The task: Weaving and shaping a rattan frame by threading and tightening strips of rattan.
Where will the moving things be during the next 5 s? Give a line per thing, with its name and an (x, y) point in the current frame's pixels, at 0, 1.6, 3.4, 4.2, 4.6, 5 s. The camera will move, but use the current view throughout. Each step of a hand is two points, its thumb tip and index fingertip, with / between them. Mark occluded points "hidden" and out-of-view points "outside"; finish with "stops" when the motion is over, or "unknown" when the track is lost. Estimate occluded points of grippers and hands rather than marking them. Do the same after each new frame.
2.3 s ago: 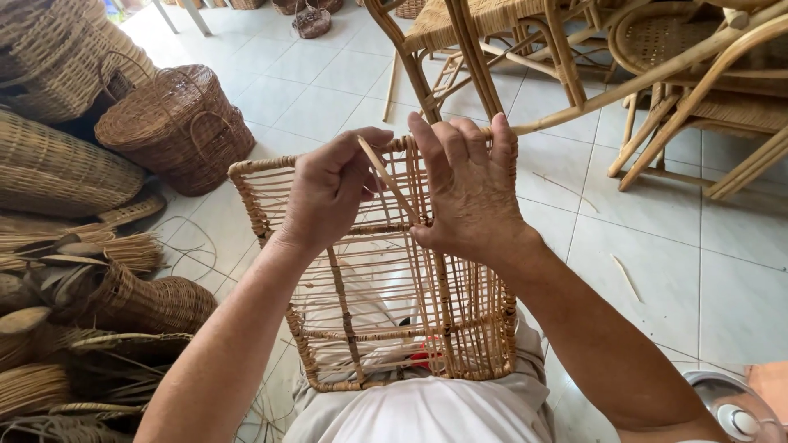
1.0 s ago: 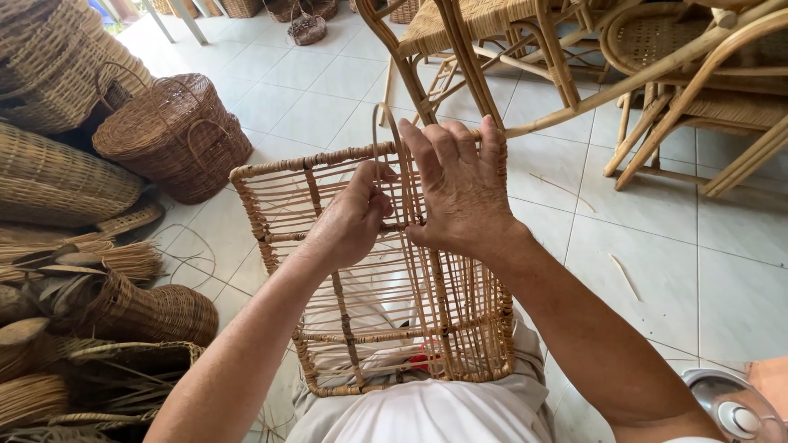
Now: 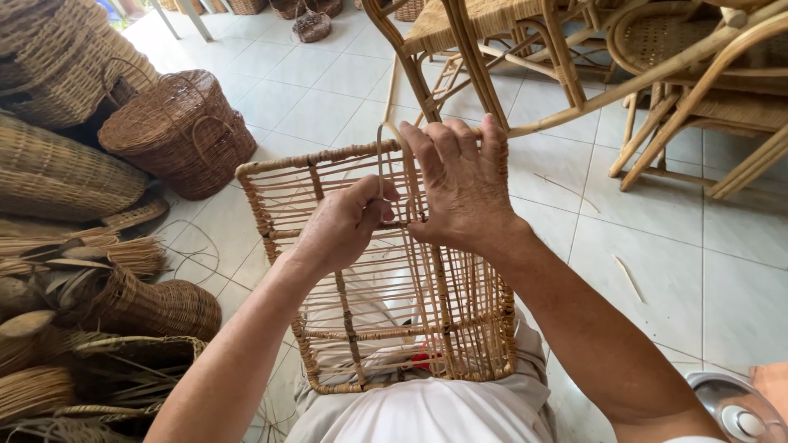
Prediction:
rectangular woven rattan frame: (384, 271) (388, 269) (386, 262) (421, 284) (407, 287) (397, 291)
thin rattan strip: (388, 133) (393, 154) (433, 366) (428, 335) (465, 342) (422, 346)
left hand: (382, 206)/(396, 200) (367, 229)/(402, 189) outside (409, 243)/(417, 237) (408, 248)/(412, 245) (412, 260)/(397, 247)
right hand: (423, 223)/(408, 122) (419, 206)/(411, 119) (401, 338)/(422, 345) (401, 347)/(428, 369) (425, 321)/(434, 354) (414, 346)/(407, 335)

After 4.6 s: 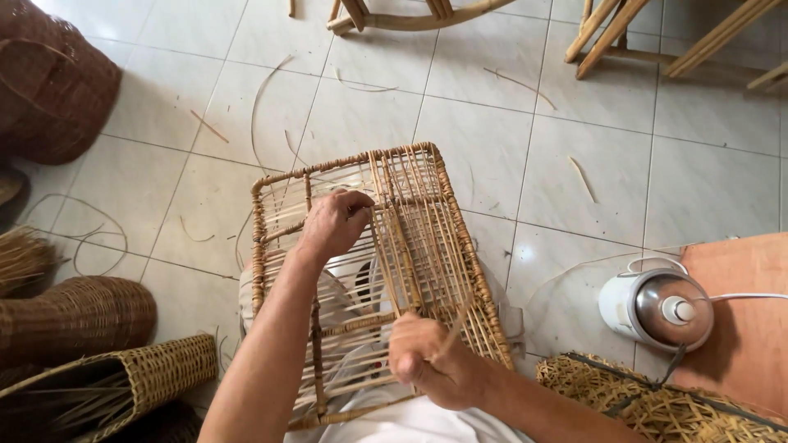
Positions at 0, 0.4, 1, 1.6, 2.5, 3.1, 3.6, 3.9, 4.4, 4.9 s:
rectangular woven rattan frame: (372, 281) (361, 282) (359, 281) (361, 284) (371, 290) (378, 318) (370, 315) (340, 265) (290, 349) outside
thin rattan strip: (449, 338) (400, 346) (330, 348) (337, 332) (294, 138) (312, 143) (322, 128) (291, 79) (305, 303) outside
left hand: (367, 214)/(370, 207) (374, 234)/(353, 214) (364, 232)/(354, 218) (365, 229)/(356, 220) (362, 244)/(361, 224) (340, 203)/(336, 201) (342, 166)/(334, 169) (302, 81)/(294, 79) (287, 354)/(303, 384) outside
right hand: (401, 358)/(416, 382) (391, 358)/(381, 343) (358, 346)/(384, 355) (365, 352)/(407, 362) (313, 149)/(342, 208) (358, 172)/(361, 172) (367, 159)/(366, 153) (313, 74)/(352, 76) (354, 357)/(376, 285) outside

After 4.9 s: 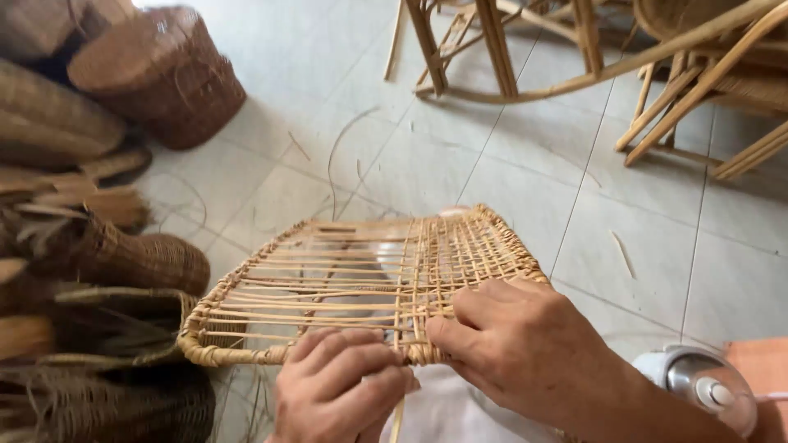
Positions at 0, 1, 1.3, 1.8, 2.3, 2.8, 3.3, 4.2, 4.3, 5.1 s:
rectangular woven rattan frame: (376, 285) (423, 230) (386, 203) (383, 193) (392, 222) (401, 246) (388, 266) (374, 279) (374, 279) (376, 192)
thin rattan strip: (398, 418) (384, 94) (377, 59) (371, 35) (421, 67) (461, 92) (568, 181) (468, 142) (444, 137) (400, 65)
left hand: (416, 377)/(406, 378) (398, 198)/(397, 225) (402, 128)/(391, 140) (402, 117)/(390, 114) (419, 142)/(413, 147) (435, 228)/(422, 245) (459, 354)/(443, 361) (438, 268)/(429, 273) (439, 248)/(421, 249) (361, 141)/(368, 98)
right hand: (445, 349)/(442, 334) (489, 242)/(465, 216) (469, 162)/(418, 125) (463, 141)/(425, 100) (445, 175)/(432, 140) (439, 247)/(448, 219) (450, 350)/(439, 327) (434, 337)/(438, 307) (432, 329)/(436, 302) (403, 141)/(424, 121)

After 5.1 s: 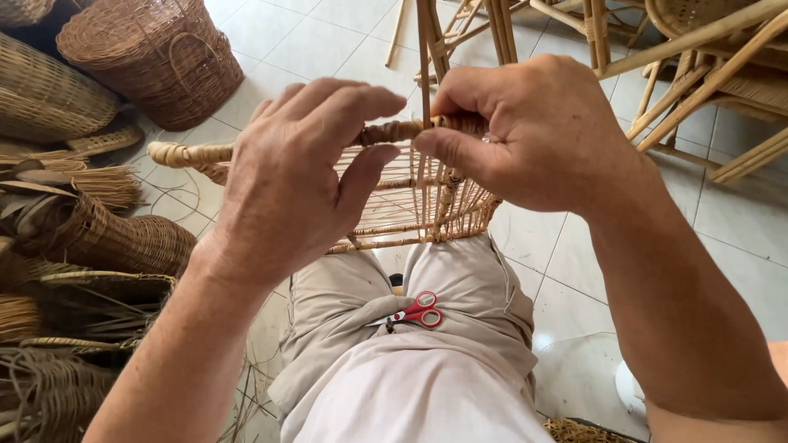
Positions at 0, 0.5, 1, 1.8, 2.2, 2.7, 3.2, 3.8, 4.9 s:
rectangular woven rattan frame: (394, 194) (400, 206) (402, 244) (404, 246) (399, 276) (401, 293) (394, 250) (411, 219) (414, 213)
thin rattan strip: (425, 74) (430, 62) (421, 116) (420, 334) (428, 353) (442, 403) (434, 367) (459, 48) (342, 11)
left hand: (384, 145)/(394, 103) (430, 127)/(433, 118) (439, 256)/(437, 268) (430, 296)/(442, 291) (437, 392)/(415, 390) (413, 426)/(428, 421) (448, 300)/(453, 299) (452, 157)/(452, 158) (428, 166)/(437, 150)
right hand: (424, 147)/(444, 129) (420, 144)/(452, 137) (468, 290)/(447, 242) (433, 289)/(449, 266) (429, 329)/(445, 296) (446, 375)/(456, 340) (440, 304)/(444, 260) (429, 224)/(453, 216) (439, 206)/(457, 197)

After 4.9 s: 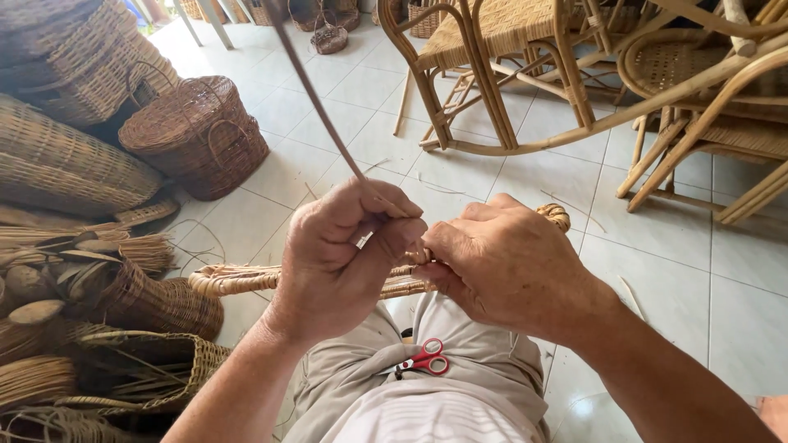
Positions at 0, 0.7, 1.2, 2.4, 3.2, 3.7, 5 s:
rectangular woven rattan frame: (400, 273) (384, 286) (389, 308) (415, 307) (374, 281) (376, 270) (363, 256)
thin rattan strip: (330, 126) (391, 197) (433, 285) (459, 325) (436, 222) (420, 315) hidden
left hand: (406, 233)/(410, 222) (355, 121)/(360, 116) (394, 216)/(435, 200) (424, 336)/(423, 329) (371, 316)/(403, 302) outside unknown
right hand: (421, 266)/(436, 257) (419, 286)/(439, 280) (413, 322)/(428, 315) (438, 361)/(447, 314) (425, 295)/(409, 236) (424, 266)/(420, 207) (409, 232)/(409, 225)

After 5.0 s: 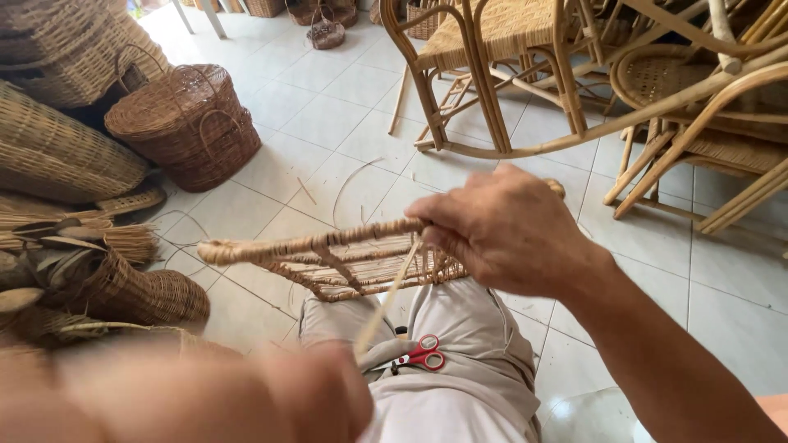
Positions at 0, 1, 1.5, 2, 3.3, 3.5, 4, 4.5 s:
rectangular woven rattan frame: (376, 252) (428, 357) (427, 352) (422, 332) (343, 273) (364, 264) (384, 245) (381, 248)
thin rattan strip: hidden (433, 350) (432, 336) (417, 343) hidden hidden (399, 222) (413, 170)
right hand: (424, 229)/(422, 222) (503, 317)/(510, 268) (559, 301)/(519, 293) (531, 360)/(505, 317) (411, 289)/(375, 280) (403, 288)/(379, 270) (417, 209)/(385, 219) (421, 134)/(424, 143)

